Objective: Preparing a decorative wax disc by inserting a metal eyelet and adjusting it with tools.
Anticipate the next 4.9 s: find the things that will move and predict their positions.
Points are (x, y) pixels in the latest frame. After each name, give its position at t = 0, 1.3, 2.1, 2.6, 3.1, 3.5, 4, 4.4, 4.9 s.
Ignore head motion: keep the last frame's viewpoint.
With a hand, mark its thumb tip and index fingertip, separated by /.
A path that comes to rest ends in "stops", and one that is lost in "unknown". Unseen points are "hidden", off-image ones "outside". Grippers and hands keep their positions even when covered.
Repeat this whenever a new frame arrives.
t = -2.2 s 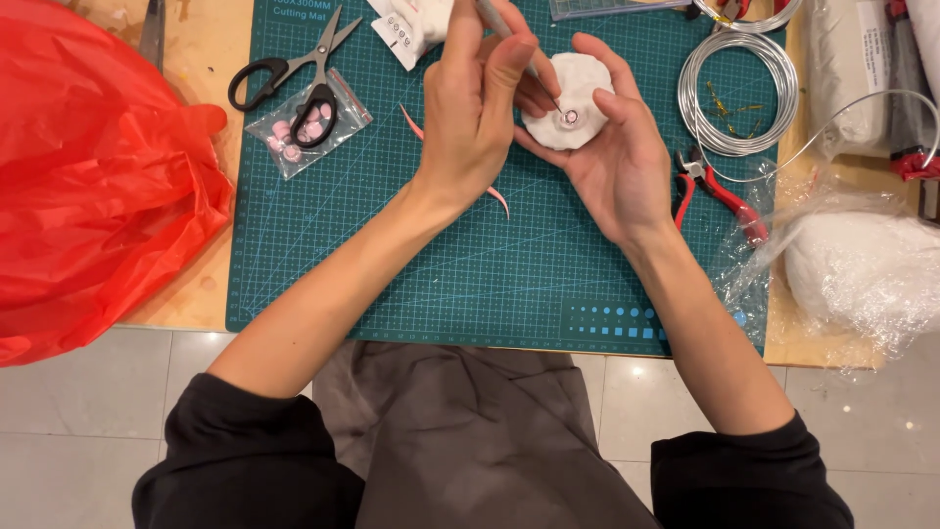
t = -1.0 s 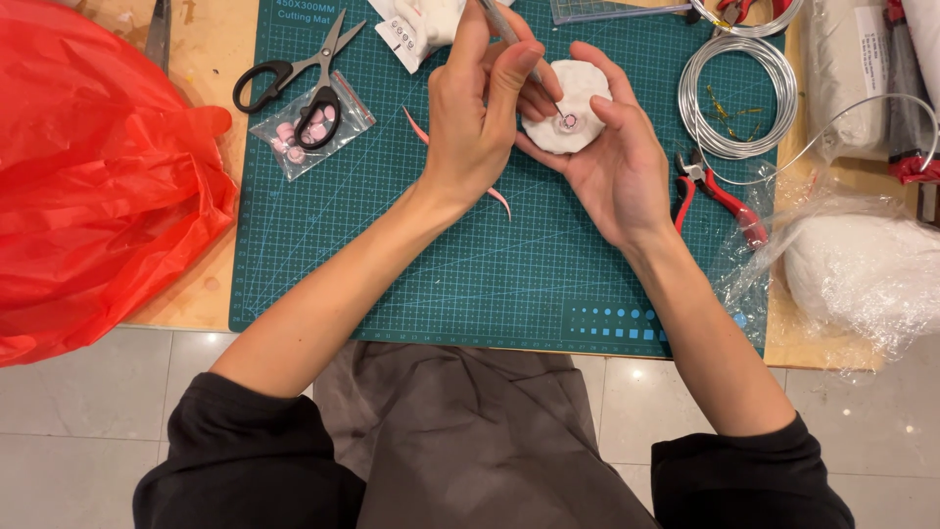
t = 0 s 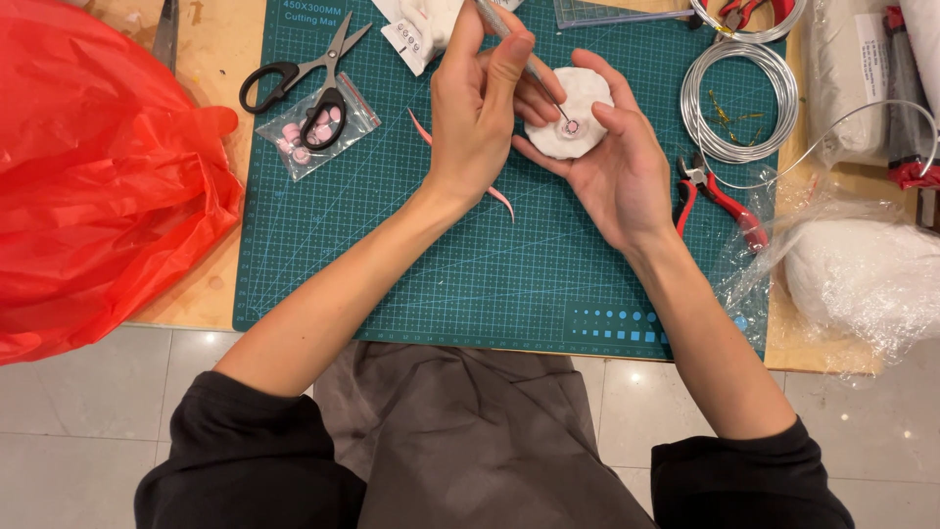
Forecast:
white disc with pink eyelet: (568, 113) (568, 114) (568, 115) (565, 116) (564, 116) (572, 113) (595, 102) stops
metal needle sculpting tool: (513, 43) (512, 43) (512, 42) (516, 43) (517, 41) (492, 29) (496, 22) (481, 23) (507, 16)
left hand: (518, 39)/(526, 36) (513, 33)/(523, 32) (515, 33)/(526, 30) (521, 35)/(529, 31) (529, 39)/(535, 37) (489, 6)/(504, 12) (523, 41)/(526, 40) (515, 38)/(524, 39) (548, 53)/(549, 51)
right hand: (604, 107)/(579, 52) (600, 109)/(575, 55) (598, 111)/(574, 56) (598, 111)/(572, 56) (598, 110)/(570, 56) (602, 108)/(579, 55) (601, 110)/(610, 42) (621, 101)/(606, 40) (581, 123)/(605, 41)

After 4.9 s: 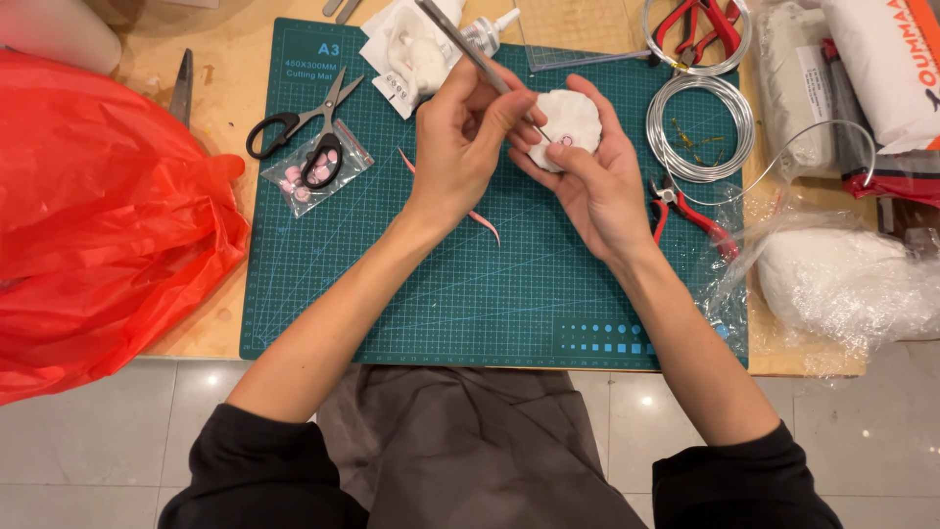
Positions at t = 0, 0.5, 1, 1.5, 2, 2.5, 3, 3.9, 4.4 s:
white disc with pink eyelet: (564, 129) (637, 100) (599, 113) (595, 114) (592, 116) (575, 123) (576, 123) (577, 108) (575, 116)
metal needle sculpting tool: (480, 63) (546, 130) (556, 213) stops
left hand: (519, 91)/(520, 90) (546, 158)/(530, 159) (580, 160)/(585, 100) (577, 161)/(593, 122) (567, 138)/(573, 115) (565, 133)/(558, 124) (565, 129)/(562, 120) (545, 148)/(562, 100) (552, 147)/(568, 115)
right hand: (555, 149)/(571, 80) (665, 102)/(664, 45) (619, 117)/(618, 58) (613, 116)/(616, 63) (608, 123)/(614, 64) (588, 130)/(594, 71) (596, 126)/(592, 73) (591, 125)/(566, 108) (585, 123)/(568, 104)

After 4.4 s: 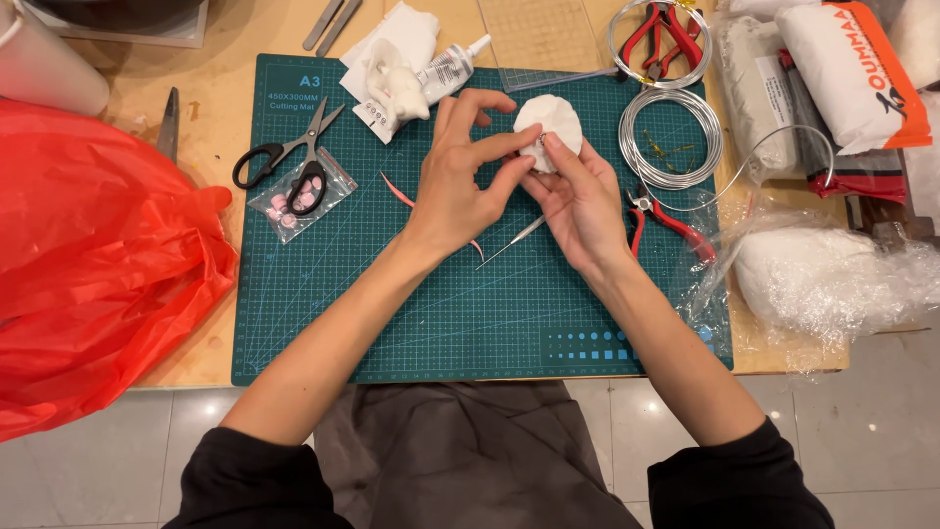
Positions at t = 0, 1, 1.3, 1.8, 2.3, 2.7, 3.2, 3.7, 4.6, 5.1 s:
left hand: (528, 165)/(541, 134) (531, 159)/(536, 145) (535, 168)/(539, 151) (529, 160)/(520, 145) (523, 156)/(518, 145) (521, 151)/(520, 143) (522, 145)/(513, 143) (518, 139)/(508, 134) (528, 171)/(540, 138) (521, 156)/(510, 146)
right hand: (559, 140)/(542, 123) (557, 140)/(539, 126) (560, 138)/(537, 124) (566, 135)/(539, 117) (562, 138)/(538, 120) (561, 140)/(539, 118) (555, 142)/(527, 121) (547, 145)/(520, 122) (562, 136)/(537, 115) (557, 140)/(530, 119)

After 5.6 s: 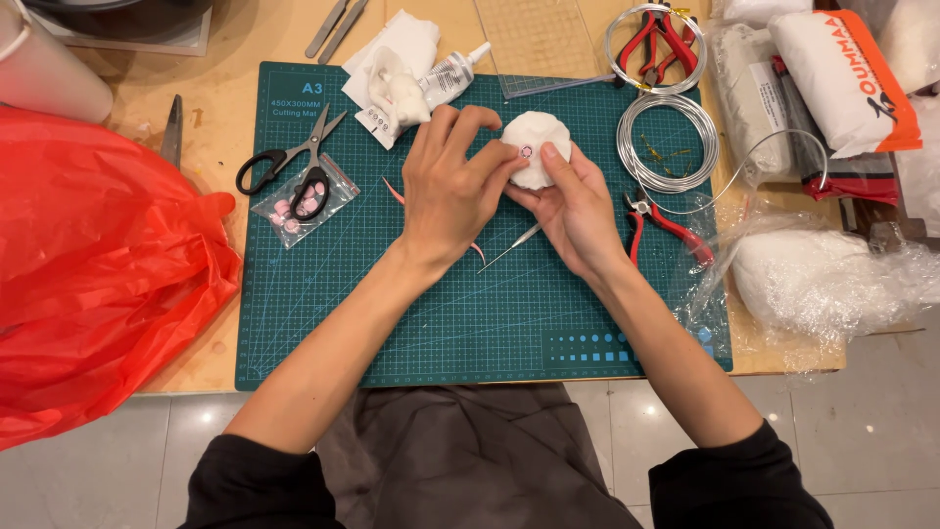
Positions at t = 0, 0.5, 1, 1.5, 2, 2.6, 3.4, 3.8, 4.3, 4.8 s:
left hand: (519, 161)/(508, 153) (524, 181)/(529, 150) (525, 171)/(524, 145) (522, 173)/(528, 145) (521, 170)/(525, 153) (526, 167)/(512, 153) (524, 168)/(514, 150) (531, 172)/(523, 152) stops
right hand: (552, 147)/(524, 130) (556, 140)/(520, 147) (558, 140)/(516, 131) (552, 144)/(512, 132) (549, 147)/(510, 132) (554, 153)/(522, 125) (583, 147)/(523, 124) (581, 150)/(533, 109) stops

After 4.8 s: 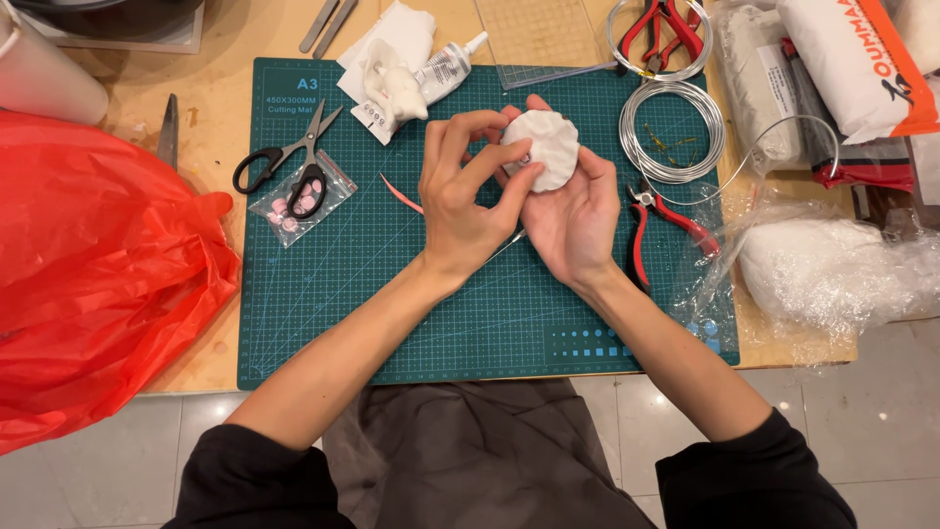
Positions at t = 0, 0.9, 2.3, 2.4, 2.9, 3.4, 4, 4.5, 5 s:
left hand: (534, 171)/(524, 148) (531, 165)/(525, 146) (530, 170)/(535, 144) (529, 169)/(534, 144) (528, 175)/(540, 158) (532, 176)/(545, 159) (521, 165)/(526, 131) stops
right hand: (582, 147)/(534, 101) (580, 147)/(532, 101) (577, 139)/(523, 107) (576, 139)/(523, 105) (578, 138)/(525, 106) (582, 136)/(532, 104) (565, 141)/(540, 97) (559, 144)/(546, 94) (553, 146)/(544, 93)

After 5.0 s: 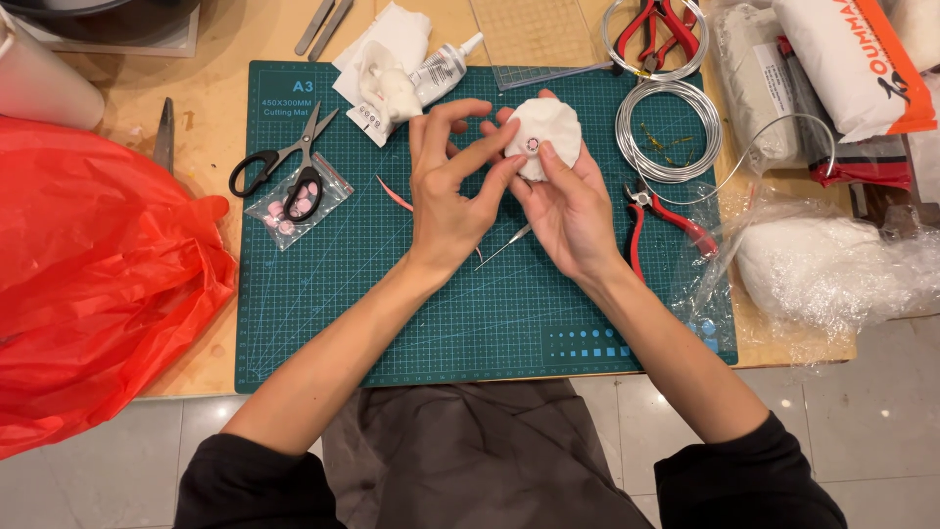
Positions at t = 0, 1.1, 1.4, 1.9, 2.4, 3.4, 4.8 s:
left hand: (520, 162)/(520, 126) (527, 171)/(538, 143) (524, 169)/(531, 131) (522, 172)/(529, 134) (521, 160)/(520, 140) (522, 159)/(527, 133) (513, 154)/(521, 117)
right hand: (548, 145)/(540, 91) (558, 140)/(553, 89) (557, 141)/(548, 91) (552, 141)/(537, 95) (545, 146)/(538, 92) (556, 136)/(524, 105) (562, 128)/(530, 106)

